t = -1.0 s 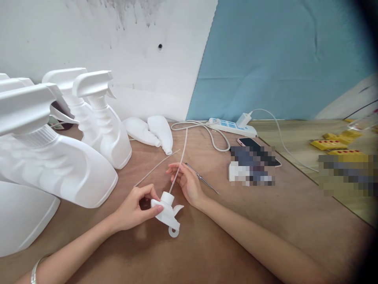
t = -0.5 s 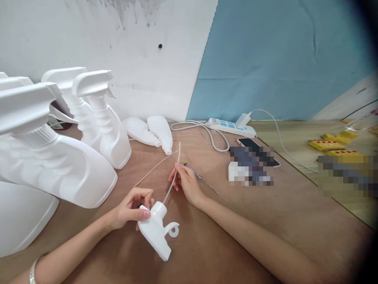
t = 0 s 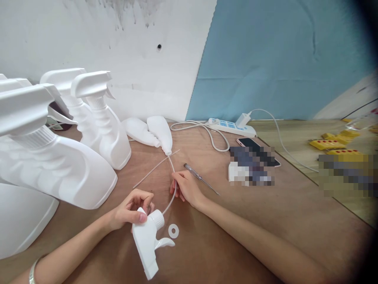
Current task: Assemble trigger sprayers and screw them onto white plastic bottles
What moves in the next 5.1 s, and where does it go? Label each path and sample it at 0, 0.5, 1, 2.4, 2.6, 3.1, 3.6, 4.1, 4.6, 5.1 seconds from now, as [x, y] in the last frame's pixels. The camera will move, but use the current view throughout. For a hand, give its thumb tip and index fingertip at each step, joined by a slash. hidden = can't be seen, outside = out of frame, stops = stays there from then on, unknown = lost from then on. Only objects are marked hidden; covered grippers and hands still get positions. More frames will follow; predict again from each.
white trigger sprayer with dip tube: [147, 238] [151, 230] [160, 196] [142, 187] [141, 187] [140, 187] [141, 186] stops
white plastic bottle: [161, 131] [161, 131] [161, 131] [194, 156] [197, 156] [197, 159] [195, 159] stops
left hand: [146, 220]/[140, 213] [149, 212]/[141, 208] [155, 187]/[148, 192] [140, 173]/[146, 172] [142, 174]/[149, 175] [157, 192]/[148, 179] [154, 187]/[147, 179] [149, 181]/[148, 181] [151, 182]/[148, 183] [152, 182]/[149, 184]
right hand: [172, 176]/[174, 187] [169, 170]/[168, 181] [175, 150]/[179, 146] [171, 174]/[171, 163] [171, 176]/[171, 164] [170, 181]/[170, 165] stops

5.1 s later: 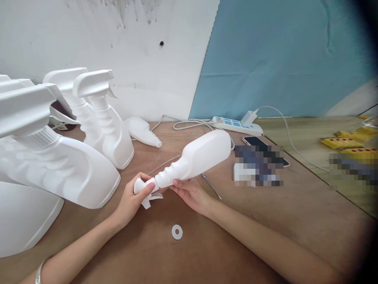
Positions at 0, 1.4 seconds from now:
left hand: [155, 183]/[152, 184] [156, 185]/[156, 196]

